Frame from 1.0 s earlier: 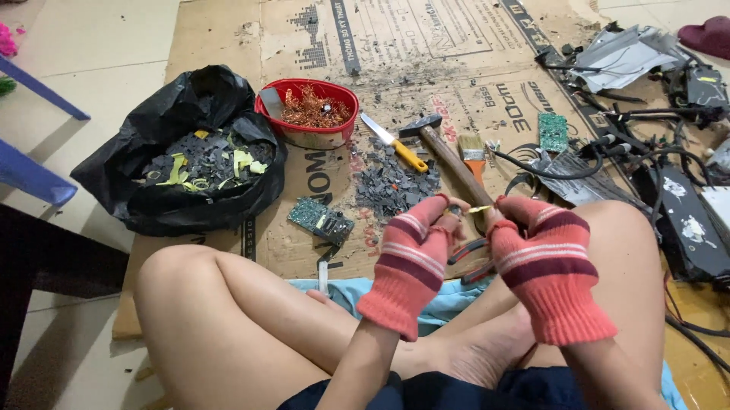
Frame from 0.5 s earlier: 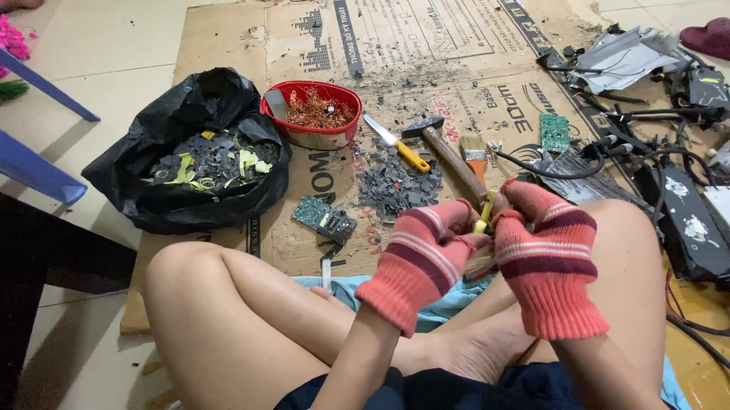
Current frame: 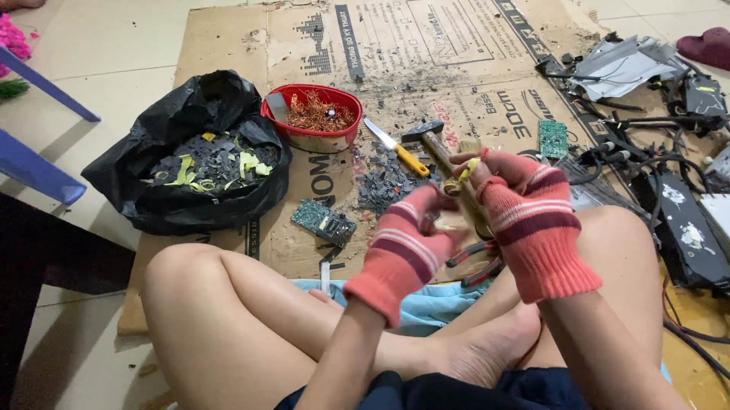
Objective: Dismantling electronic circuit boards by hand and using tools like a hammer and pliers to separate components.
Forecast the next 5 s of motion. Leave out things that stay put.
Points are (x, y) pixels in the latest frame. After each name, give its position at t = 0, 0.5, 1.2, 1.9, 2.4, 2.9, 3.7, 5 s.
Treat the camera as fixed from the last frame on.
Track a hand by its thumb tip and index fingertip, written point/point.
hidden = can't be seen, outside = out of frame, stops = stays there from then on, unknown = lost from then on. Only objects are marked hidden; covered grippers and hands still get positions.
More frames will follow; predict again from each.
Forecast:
small transformer coil with copper winding: (453, 188) (452, 197) (392, 194) (386, 187) (352, 199) (325, 210) (332, 211) (402, 188)
strip of yellow tape: (468, 170) (471, 178) (451, 182) (409, 196) (389, 202) (379, 199) (389, 189) hidden
left hand: (463, 228)/(465, 205) (455, 203)/(460, 188) (387, 187)/(399, 182) (378, 196)/(389, 174) (347, 208)/(348, 184) (322, 218)/(320, 196) (325, 217)/(324, 198) (396, 192)/(401, 158)
right hand: (478, 169)/(458, 167) (474, 166)/(460, 167) (457, 185)/(455, 186) (400, 200)/(398, 192) (388, 191)/(383, 182) (380, 192)/(385, 181) (388, 193)/(391, 182) (406, 188)/(404, 209)

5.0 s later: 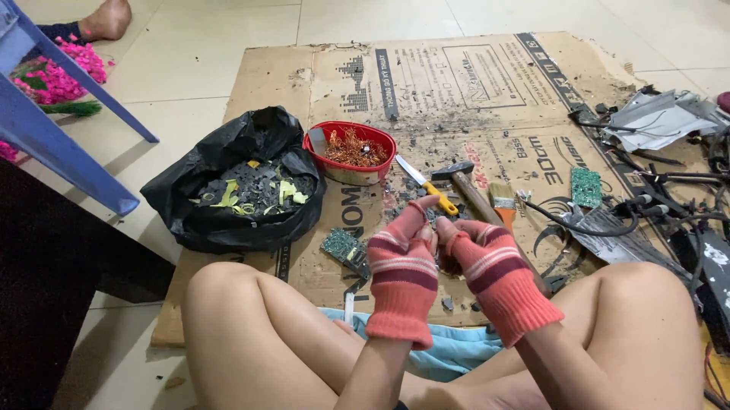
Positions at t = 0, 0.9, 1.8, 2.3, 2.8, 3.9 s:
small transformer coil with copper winding: (433, 224) (469, 236) (482, 247) (463, 241) (449, 241) (461, 261)
left hand: (427, 227)/(434, 196) (451, 218)/(454, 228) (478, 250)/(489, 238) (471, 235)/(473, 239) (459, 248)/(462, 231) (462, 272)/(467, 248)
right hand: (437, 224)/(433, 244) (460, 245)/(464, 218) (507, 252)/(506, 249) (506, 244)/(501, 248) (470, 254)/(465, 254) (587, 217)/(573, 229)

